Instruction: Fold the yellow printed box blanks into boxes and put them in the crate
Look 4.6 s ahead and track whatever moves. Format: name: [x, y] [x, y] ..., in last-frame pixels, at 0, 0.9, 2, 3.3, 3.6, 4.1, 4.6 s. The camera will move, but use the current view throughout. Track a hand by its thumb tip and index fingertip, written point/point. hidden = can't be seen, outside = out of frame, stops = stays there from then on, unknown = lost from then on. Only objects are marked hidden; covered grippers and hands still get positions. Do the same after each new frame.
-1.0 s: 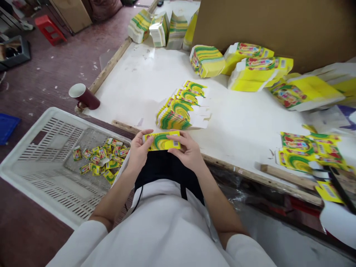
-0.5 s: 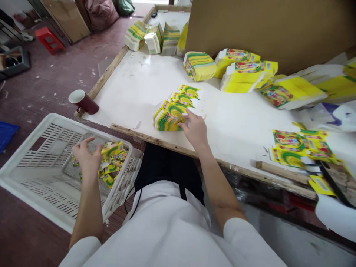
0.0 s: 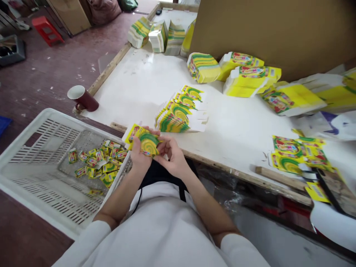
yellow printed box: [145, 141] [162, 145] [166, 153] [158, 146] hidden hidden hidden
yellow printed box: hidden hidden hidden hidden [179, 114] [148, 142] [158, 146]
left hand: [137, 135]/[148, 131] [169, 161]/[163, 132] [163, 161]/[166, 148] [155, 145]/[152, 139] [102, 143]/[95, 139] [145, 142]/[153, 129] [151, 141]/[151, 139]
right hand: [152, 158]/[157, 141] [173, 150]/[163, 150] [166, 150]/[162, 142] [164, 149]/[165, 132] [183, 123]/[186, 111] [157, 158]/[162, 141] [166, 150]/[165, 148]

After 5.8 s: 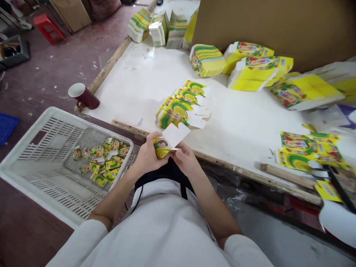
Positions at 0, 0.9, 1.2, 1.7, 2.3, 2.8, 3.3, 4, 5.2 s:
yellow printed box: [165, 146] [162, 139] [161, 143] hidden hidden hidden hidden hidden hidden
yellow printed box: hidden hidden hidden [178, 112] [140, 139] [158, 145] [165, 142] [168, 149] [162, 142]
left hand: [168, 155]/[162, 136] [157, 142]/[149, 134] [157, 141]/[150, 132] [105, 142]/[101, 137] [130, 132]/[148, 127] [132, 144]/[146, 127] [171, 155]/[161, 128] [170, 158]/[167, 141] [159, 145]/[150, 135]
right hand: [178, 149]/[167, 141] [169, 145]/[168, 130] [169, 150]/[164, 144] [182, 122]/[185, 109] [147, 165]/[149, 146] [175, 145]/[166, 143] [176, 149]/[186, 136] [171, 149]/[167, 144] [171, 147]/[166, 140]

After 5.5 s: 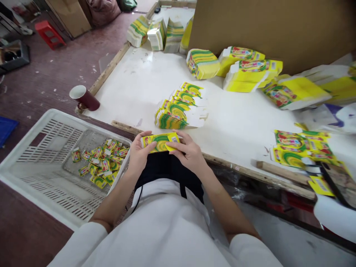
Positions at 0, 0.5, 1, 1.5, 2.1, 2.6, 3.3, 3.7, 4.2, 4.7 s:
yellow printed box: [160, 142] [116, 141] [117, 152] stops
yellow printed box: hidden [177, 110] [148, 136] [159, 137] [162, 141] [165, 150] [165, 147] [163, 136] [158, 139] [155, 139]
left hand: [159, 142]/[151, 133] [113, 138]/[106, 136] [149, 148]/[148, 127] [150, 137]/[153, 131] [169, 150]/[159, 130] [169, 159]/[164, 139] [166, 157]/[165, 138] [160, 144]/[148, 132] [155, 138]/[143, 129] [151, 138]/[143, 130]
right hand: [169, 150]/[165, 145] [179, 122]/[183, 108] [158, 148]/[162, 132] [163, 143]/[162, 137] [174, 145]/[166, 143] [174, 137]/[166, 140] [163, 152]/[161, 135] [171, 142]/[175, 125] [169, 146]/[164, 141] [167, 146]/[161, 141]

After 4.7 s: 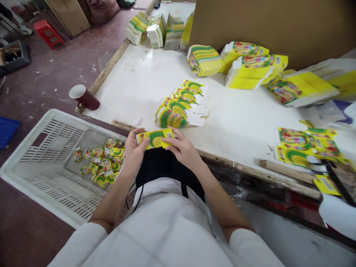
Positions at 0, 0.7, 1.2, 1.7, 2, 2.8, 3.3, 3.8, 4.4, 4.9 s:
yellow printed box: [156, 139] [158, 139] [115, 137] [118, 151] stops
yellow printed box: hidden hidden [179, 109] [152, 130] [144, 138] [163, 139] [168, 152] [169, 146] [164, 147] [161, 139]
left hand: [152, 137]/[144, 130] [154, 138]/[149, 132] [110, 137]/[106, 135] [147, 143]/[145, 126] [131, 128]/[145, 130] [169, 150]/[162, 127] [170, 161]/[169, 136] [167, 154]/[168, 139] [168, 151]/[165, 135] [156, 138]/[148, 130]
right hand: [167, 146]/[161, 141] [167, 146]/[166, 136] [182, 119]/[189, 106] [163, 140]/[167, 127] [149, 164]/[151, 144] [171, 145]/[163, 142] [171, 140]/[168, 141] [170, 141]/[166, 139] [170, 149]/[161, 137] [170, 148]/[166, 141]

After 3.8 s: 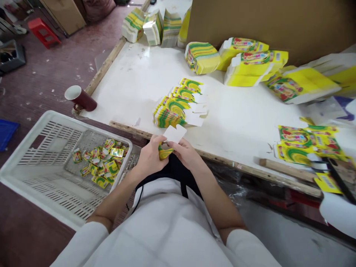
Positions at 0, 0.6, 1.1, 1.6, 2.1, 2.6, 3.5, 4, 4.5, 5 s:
yellow printed box: [167, 148] [162, 149] [159, 141] [144, 142] hidden hidden hidden hidden hidden hidden
yellow printed box: hidden hidden hidden [174, 109] [161, 119] [143, 139] [162, 141] [163, 145] [160, 149] [161, 136]
left hand: [166, 155]/[165, 141] [166, 152]/[162, 136] [154, 139]/[145, 131] [138, 141]/[134, 136] [139, 148]/[132, 132] [131, 142]/[144, 132] [168, 151]/[158, 128] [167, 152]/[161, 137] [166, 154]/[165, 137] [155, 138]/[148, 129]
right hand: [168, 143]/[163, 140] [168, 151]/[158, 139] [168, 149]/[163, 142] [164, 138]/[171, 119] [167, 134]/[172, 118] [152, 153]/[156, 142] [172, 144]/[181, 128] [170, 146]/[166, 141] [160, 153]/[155, 135] [170, 144]/[164, 133]

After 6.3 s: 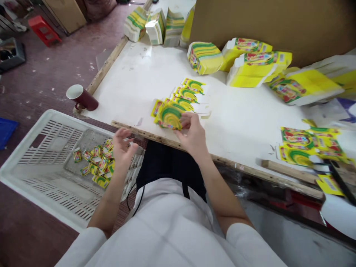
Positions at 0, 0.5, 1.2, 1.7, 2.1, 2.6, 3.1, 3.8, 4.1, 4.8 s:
yellow printed box: [169, 114] [150, 139] [165, 138] [168, 149] [170, 149] [162, 147] [162, 141] [116, 134] hidden hidden
yellow printed box: hidden hidden hidden hidden hidden hidden hidden [176, 110] [175, 112] [159, 138]
left hand: [137, 144]/[124, 130] [135, 140]/[152, 132] [172, 149]/[164, 130] [174, 160]/[165, 132] [169, 156]/[167, 140] [167, 152]/[170, 138] [158, 142]/[150, 133] [112, 135]/[105, 131] [126, 139]/[116, 130] [153, 136]/[153, 129]
right hand: [174, 131]/[180, 117] [157, 154]/[161, 142] [177, 145]/[168, 141] [175, 139]/[174, 145] [173, 145]/[170, 141] [166, 151]/[160, 136] [171, 148]/[167, 133] [180, 122]/[184, 108] [178, 125]/[181, 113] [162, 150]/[165, 141]

